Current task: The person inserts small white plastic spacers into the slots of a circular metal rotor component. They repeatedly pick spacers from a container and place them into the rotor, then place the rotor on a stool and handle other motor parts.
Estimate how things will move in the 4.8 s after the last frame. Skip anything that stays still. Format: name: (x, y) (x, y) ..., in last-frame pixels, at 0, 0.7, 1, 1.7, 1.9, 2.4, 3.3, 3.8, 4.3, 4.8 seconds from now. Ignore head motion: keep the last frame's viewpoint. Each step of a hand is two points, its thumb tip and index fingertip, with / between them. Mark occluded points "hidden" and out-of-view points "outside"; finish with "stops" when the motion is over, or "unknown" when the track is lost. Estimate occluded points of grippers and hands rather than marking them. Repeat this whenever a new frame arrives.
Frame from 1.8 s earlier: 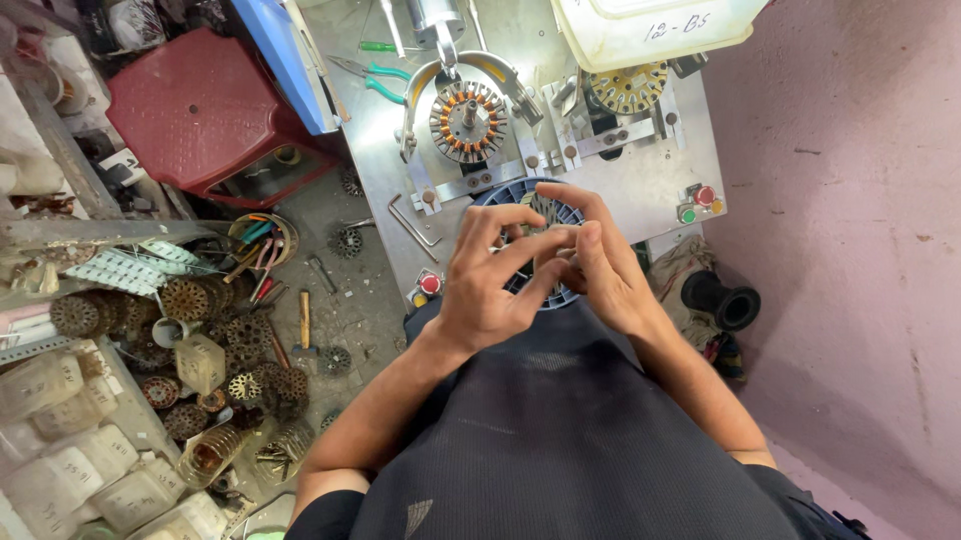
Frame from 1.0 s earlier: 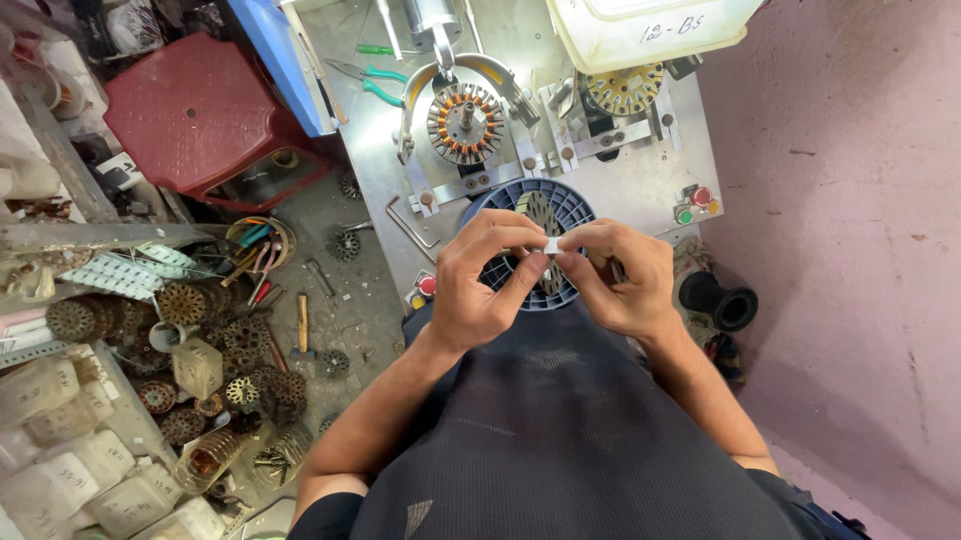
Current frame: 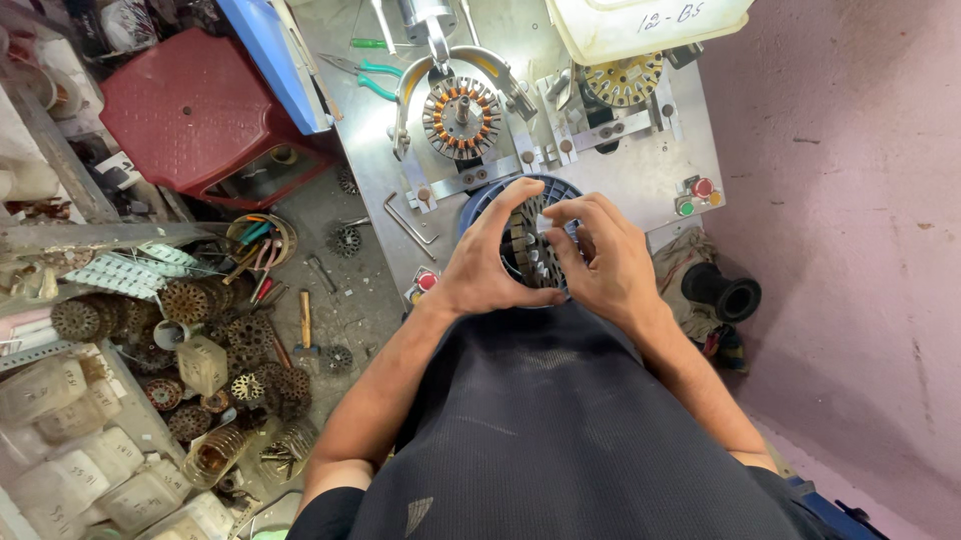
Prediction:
small white plastic spacer: hidden hidden hidden hidden hidden (540, 262) (549, 250) (552, 223) (534, 233) (543, 237)
left hand: (560, 298)/(535, 182) (541, 282)/(513, 198) (506, 239)/(506, 229) (512, 242)/(509, 229) (562, 274)/(562, 255) (535, 256)/(528, 247) (539, 260)/(539, 254) (556, 288)/(522, 183) (564, 280)/(531, 194) (513, 242)/(506, 216)
right hand: (551, 233)/(551, 211) (542, 236)/(537, 223) (535, 237)/(534, 220) (542, 233)/(539, 219) (613, 206)/(548, 189) (573, 253)/(561, 224) (552, 259)/(559, 251) (559, 234)/(558, 212) (543, 237)/(543, 223) (553, 248)/(555, 215)

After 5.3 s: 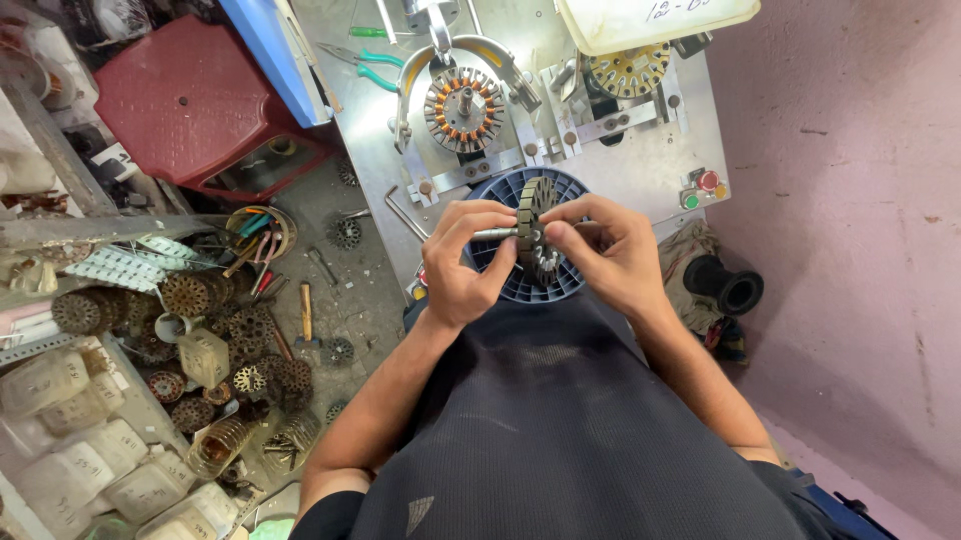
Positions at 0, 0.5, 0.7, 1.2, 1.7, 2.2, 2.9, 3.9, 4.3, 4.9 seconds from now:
slotted metal rotor with shaft: (536, 229) (540, 222) (540, 222) (540, 222) (540, 222) (540, 222) (540, 222) (539, 230) (580, 234) (582, 234)
small white plastic spacer: hidden (596, 273) (594, 272) (567, 255) (572, 249) (532, 256) (551, 243) (545, 217) (610, 217) (611, 215)
left hand: (516, 239)/(515, 223) (584, 284)/(578, 270) (589, 292)/(579, 277) (572, 268)/(555, 253) (574, 275)/(561, 262) (526, 237)/(515, 212) (543, 253)/(543, 240) (570, 302)/(543, 161) (555, 285)/(583, 155) (550, 254)/(590, 162)
right hand: (558, 227)/(549, 219) (625, 188)/(556, 214) (617, 190)/(554, 230) (606, 221)/(570, 236) (592, 216)/(561, 244) (549, 261)/(557, 251) (560, 251)/(565, 236) (558, 220)/(559, 208) (616, 225)/(614, 201) (617, 217)/(617, 208)

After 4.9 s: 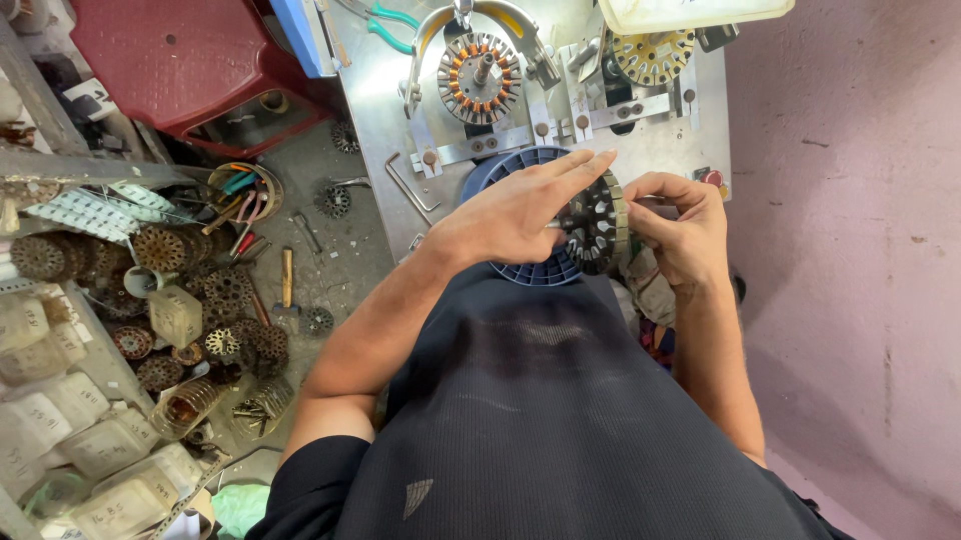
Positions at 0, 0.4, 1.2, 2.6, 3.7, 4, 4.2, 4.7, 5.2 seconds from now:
slotted metal rotor with shaft: (592, 220) (627, 211) (627, 212) (541, 225) (566, 200) (566, 200) (566, 200) (566, 200) (552, 209)
small white plastic spacer: hidden hidden hidden hidden (577, 221) (584, 214) (585, 221) (581, 223) (600, 193)
left hand: (558, 237)/(610, 145) (594, 222)/(636, 148) (608, 232)/(640, 162) (515, 223)/(543, 184) (570, 215)/(573, 201) (581, 225)/(579, 209) (572, 232)/(575, 221) (568, 232)/(575, 225) (549, 275)/(575, 152)
right hand: (628, 206)/(630, 197) (661, 195)/(661, 186) (660, 192)/(662, 187) (557, 225)/(563, 221) (582, 217)/(593, 213) (586, 223)/(604, 209) (584, 227)/(604, 213) (583, 224)/(593, 203) (605, 205)/(613, 183)

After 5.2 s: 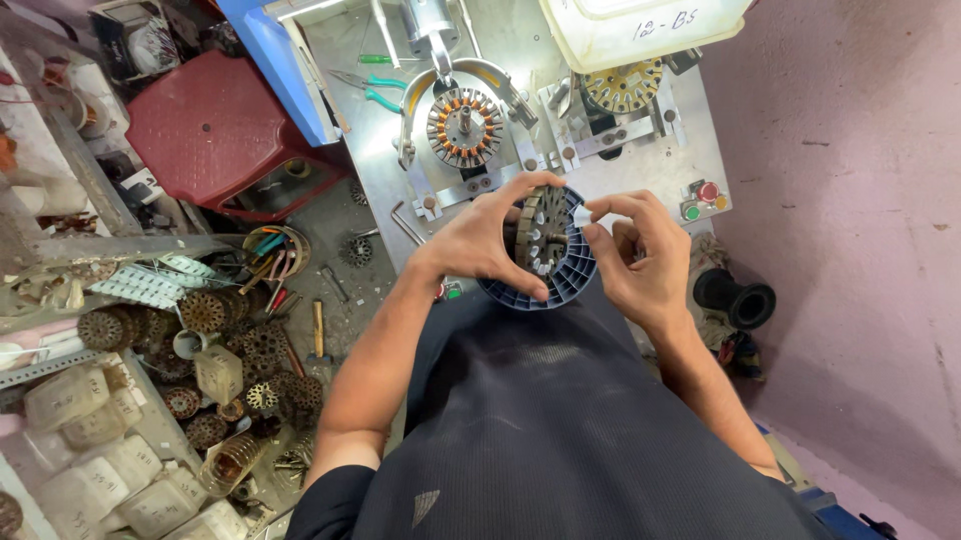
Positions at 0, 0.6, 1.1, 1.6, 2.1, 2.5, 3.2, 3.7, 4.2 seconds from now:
small white plastic spacer: (581, 216) (548, 240) (541, 242) (544, 245) (542, 243) hidden hidden hidden hidden
small white plastic spacer: hidden hidden hidden hidden hidden hidden (629, 254) (606, 250) (548, 233)
left hand: (542, 298)/(556, 181) (579, 286)/(541, 203) (514, 256)/(512, 229) (521, 254)/(525, 242) (522, 250)/(519, 239) (596, 287)/(600, 271) (627, 254)/(624, 248) (595, 264)/(598, 252) (544, 283)/(517, 205)
right hand: (588, 227)/(591, 206) (558, 241)/(555, 230) (546, 243)/(546, 231) (555, 250)/(555, 233) (557, 241)/(552, 230) (631, 189)/(558, 212) (636, 260)/(636, 249) (611, 256)/(617, 248) (553, 245)/(554, 221)

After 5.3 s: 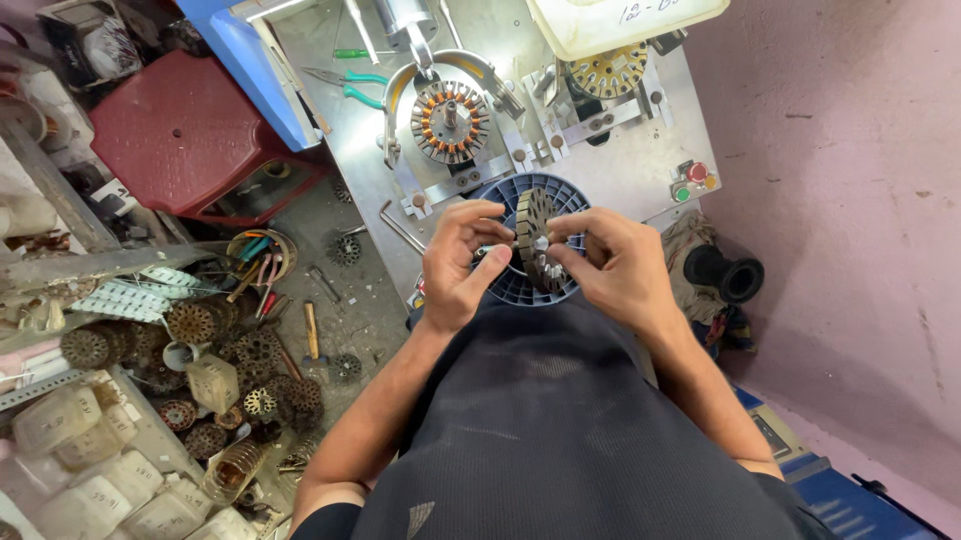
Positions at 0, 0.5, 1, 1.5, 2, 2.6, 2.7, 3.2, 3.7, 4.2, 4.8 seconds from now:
small white plastic spacer: hidden hidden (595, 279) (536, 250) (550, 250) (548, 239) (556, 224) (539, 243) (540, 241) hidden hidden
left hand: (517, 258)/(503, 210) (518, 251)/(517, 242) (582, 281)/(581, 270) (522, 251)/(519, 255) (551, 260)/(541, 248) (548, 266)/(538, 231) (555, 281)/(520, 187) (565, 285)/(530, 193) (519, 252)/(517, 238) (558, 271)/(559, 250) (537, 252)/(537, 234)
right hand: (551, 252)/(549, 224) (548, 250)/(546, 238) (621, 200)/(544, 204) (541, 261)/(546, 252) (559, 258)/(567, 246) (559, 246)/(560, 223) (562, 233)/(563, 211) (546, 241)/(542, 229) (551, 243)/(551, 233) (595, 212)/(552, 201) (556, 268)/(561, 256)

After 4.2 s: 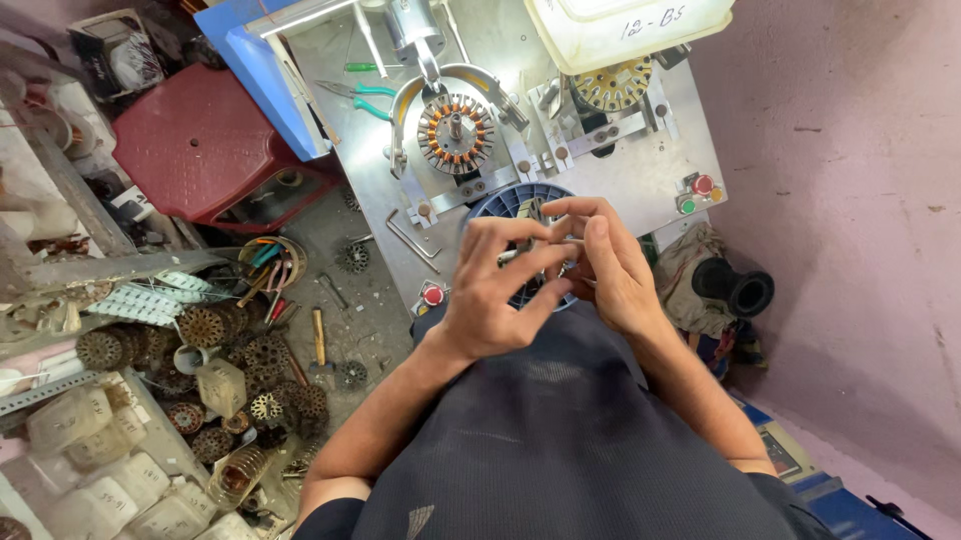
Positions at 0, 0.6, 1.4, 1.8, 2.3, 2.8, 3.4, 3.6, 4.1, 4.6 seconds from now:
small white plastic spacer: hidden (542, 253) (557, 270) (553, 271) (548, 242) (537, 246) (537, 248) (538, 250) (536, 248) hidden
left hand: (554, 278)/(554, 258) (533, 259)/(533, 242) (554, 280)/(544, 267) (546, 280)/(541, 277) (548, 285)/(538, 233) (563, 297)/(529, 200) (518, 258)/(517, 243) (516, 260)/(519, 249) (519, 262)/(516, 249) (555, 274)/(548, 264)
right hand: (590, 221)/(550, 210) (552, 275)/(556, 263) (563, 275)/(568, 266) (557, 279)/(561, 272) (558, 249)/(558, 227) (546, 245)/(541, 235) (547, 255)/(549, 243) (547, 253)/(548, 244) (552, 234)/(540, 220) (572, 258)/(563, 221)

